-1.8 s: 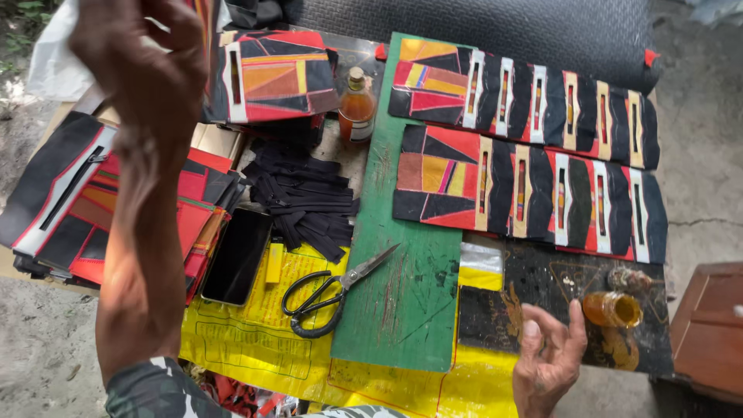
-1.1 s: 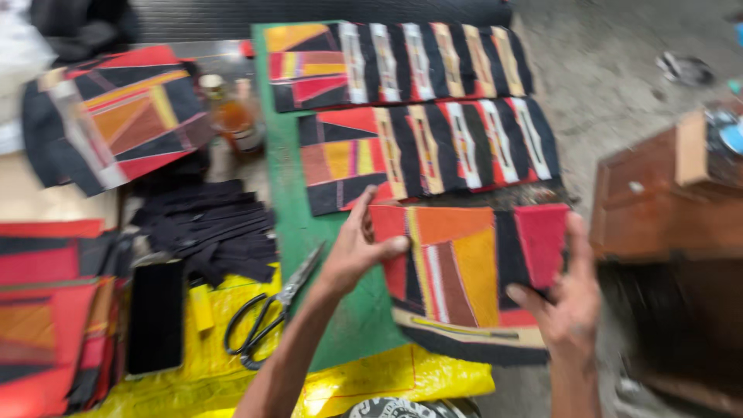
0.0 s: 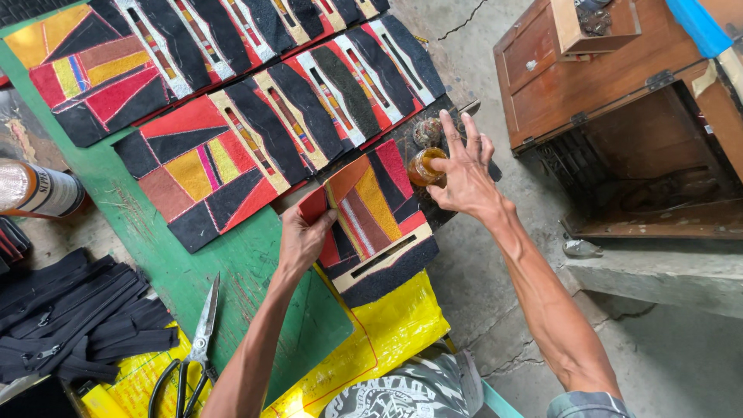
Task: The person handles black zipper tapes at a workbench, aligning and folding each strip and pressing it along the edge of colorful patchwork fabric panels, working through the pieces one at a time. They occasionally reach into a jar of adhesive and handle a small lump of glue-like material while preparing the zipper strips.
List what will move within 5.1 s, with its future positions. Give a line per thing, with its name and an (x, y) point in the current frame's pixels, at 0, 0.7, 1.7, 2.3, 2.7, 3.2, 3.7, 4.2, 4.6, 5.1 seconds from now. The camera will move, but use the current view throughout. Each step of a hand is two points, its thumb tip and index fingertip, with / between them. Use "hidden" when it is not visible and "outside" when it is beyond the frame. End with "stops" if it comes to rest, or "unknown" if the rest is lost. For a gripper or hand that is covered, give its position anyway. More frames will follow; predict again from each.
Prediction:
left hand: (335, 213)/(334, 204) (331, 214)/(272, 173) (348, 234)/(329, 191) stops
right hand: (433, 193)/(433, 174) (451, 199)/(446, 164) (447, 282)/(432, 236) (436, 290)/(424, 235) (416, 300)/(397, 252) (405, 303)/(385, 260) (398, 308)/(369, 268) (399, 314)/(361, 277) stops

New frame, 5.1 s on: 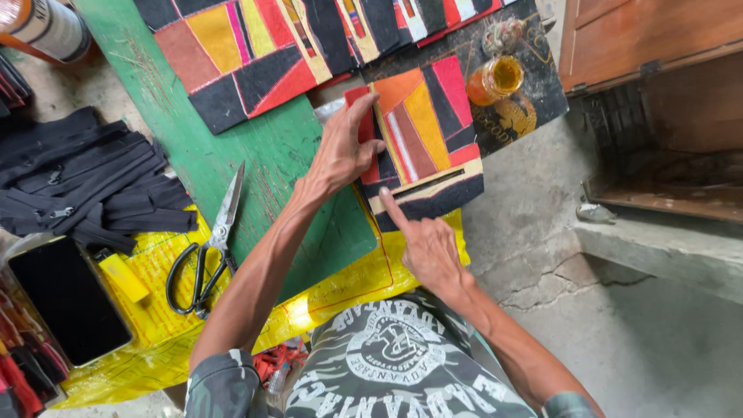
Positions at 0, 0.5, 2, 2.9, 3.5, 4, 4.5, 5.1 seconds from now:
patchwork panel with tan zipper slot: (418, 142) (407, 142) (412, 202) (441, 203) stops
left hand: (380, 145)/(373, 93) (344, 115)/(360, 97) (360, 229)/(349, 200) (402, 233)/(388, 200) (413, 247)/(401, 219) (416, 242)/(405, 207) stops
right hand: (416, 241)/(390, 194) (531, 145)/(523, 110) (522, 120)/(518, 81) (535, 161)/(538, 138) (498, 187)/(545, 152) (478, 200)/(480, 146) (475, 201)/(469, 144) (459, 207)/(452, 153)

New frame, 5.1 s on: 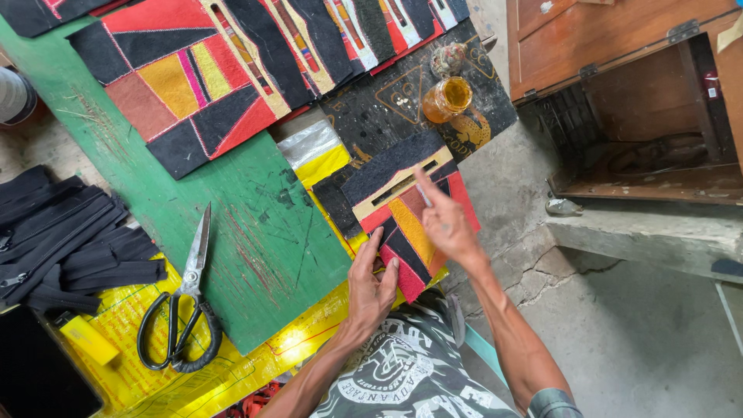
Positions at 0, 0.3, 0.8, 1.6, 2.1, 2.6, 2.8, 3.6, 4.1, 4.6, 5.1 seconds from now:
patchwork panel with tan zipper slot: (411, 214) (411, 215) (412, 211) (411, 210) (408, 217) (414, 220) (414, 217) (417, 219) (377, 208) outside outside
left hand: (394, 260)/(379, 226) (394, 260)/(379, 226) (393, 259)/(381, 226) (393, 262)/(379, 229) (394, 260)/(379, 227) (394, 261)/(378, 227) (393, 261)/(376, 228) (394, 261)/(378, 228) (362, 269)/(349, 225) outside outside
right hand: (431, 221)/(417, 169) (426, 216)/(419, 167) (419, 218)/(403, 172) (398, 254)/(373, 205) (462, 197)/(450, 157) (475, 193)/(455, 166) (466, 188)/(455, 159) (478, 182)/(479, 161) (433, 220)/(482, 173) (414, 182)/(449, 143) (399, 177)/(423, 143)

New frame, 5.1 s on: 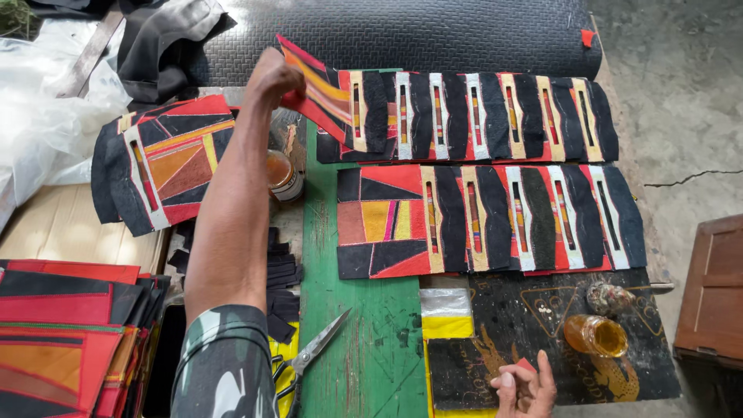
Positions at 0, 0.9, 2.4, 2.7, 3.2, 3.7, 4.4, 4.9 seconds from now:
patchwork panel with tan zipper slot: (337, 104) (335, 127) stops
black-handled scissors: (297, 366) (297, 366) (197, 247) (140, 252) (172, 168) (172, 168) hidden hidden
black zipper strip: hidden hidden hidden hidden hidden (325, 260) (523, 372) (531, 385)
right hand: (510, 369)/(550, 349) (512, 372)/(537, 349) (513, 366)/(531, 343) (514, 364)/(531, 342) (512, 368)/(532, 345) (502, 368)/(530, 340) (583, 409)/(643, 402) outside/(598, 417)

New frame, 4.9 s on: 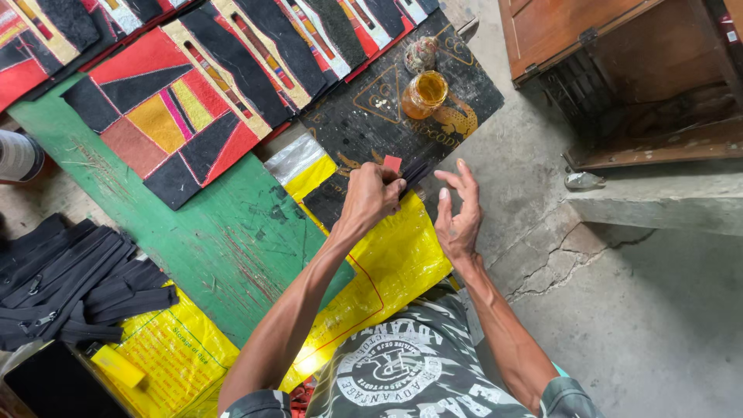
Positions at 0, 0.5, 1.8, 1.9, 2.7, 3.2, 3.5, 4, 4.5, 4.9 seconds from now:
black zipper strip: (411, 176) (412, 177) (388, 192) (387, 194) (384, 196) (383, 197) (380, 203) (387, 198) stops
small open jar of amber glue: (424, 95) (424, 95) (424, 95) (424, 95) (424, 95) (424, 95) (424, 95) (424, 95) (394, 119) (395, 121)
left hand: (402, 180)/(400, 187) (398, 184)/(398, 192) (359, 220)/(349, 200) (359, 220)/(349, 200) (356, 216)/(350, 201) (358, 216)/(341, 203) (361, 214)/(357, 186) (360, 225)/(377, 207) stops
right hand: (445, 192)/(461, 162) (432, 187)/(446, 154) (401, 186)/(439, 150) (396, 191)/(437, 153) (369, 218)/(420, 162) (372, 213)/(422, 161) (361, 227)/(405, 166) (431, 130)/(491, 76) (394, 143)/(425, 72) (415, 146)/(408, 126)

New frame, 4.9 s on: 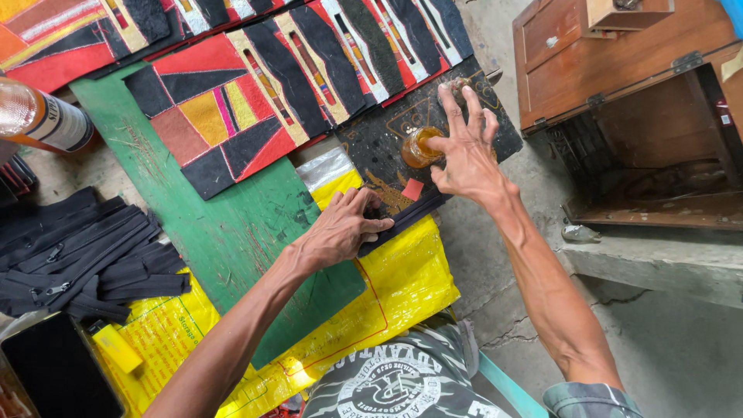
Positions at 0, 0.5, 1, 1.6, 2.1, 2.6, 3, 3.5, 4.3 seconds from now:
right hand: (435, 174)/(431, 155) (451, 169)/(442, 153) (493, 189)/(476, 190) (448, 252)/(440, 204) (439, 261)/(420, 218) (420, 272)/(396, 234) (411, 277)/(386, 242) (406, 282)/(379, 247) (403, 283)/(376, 244)

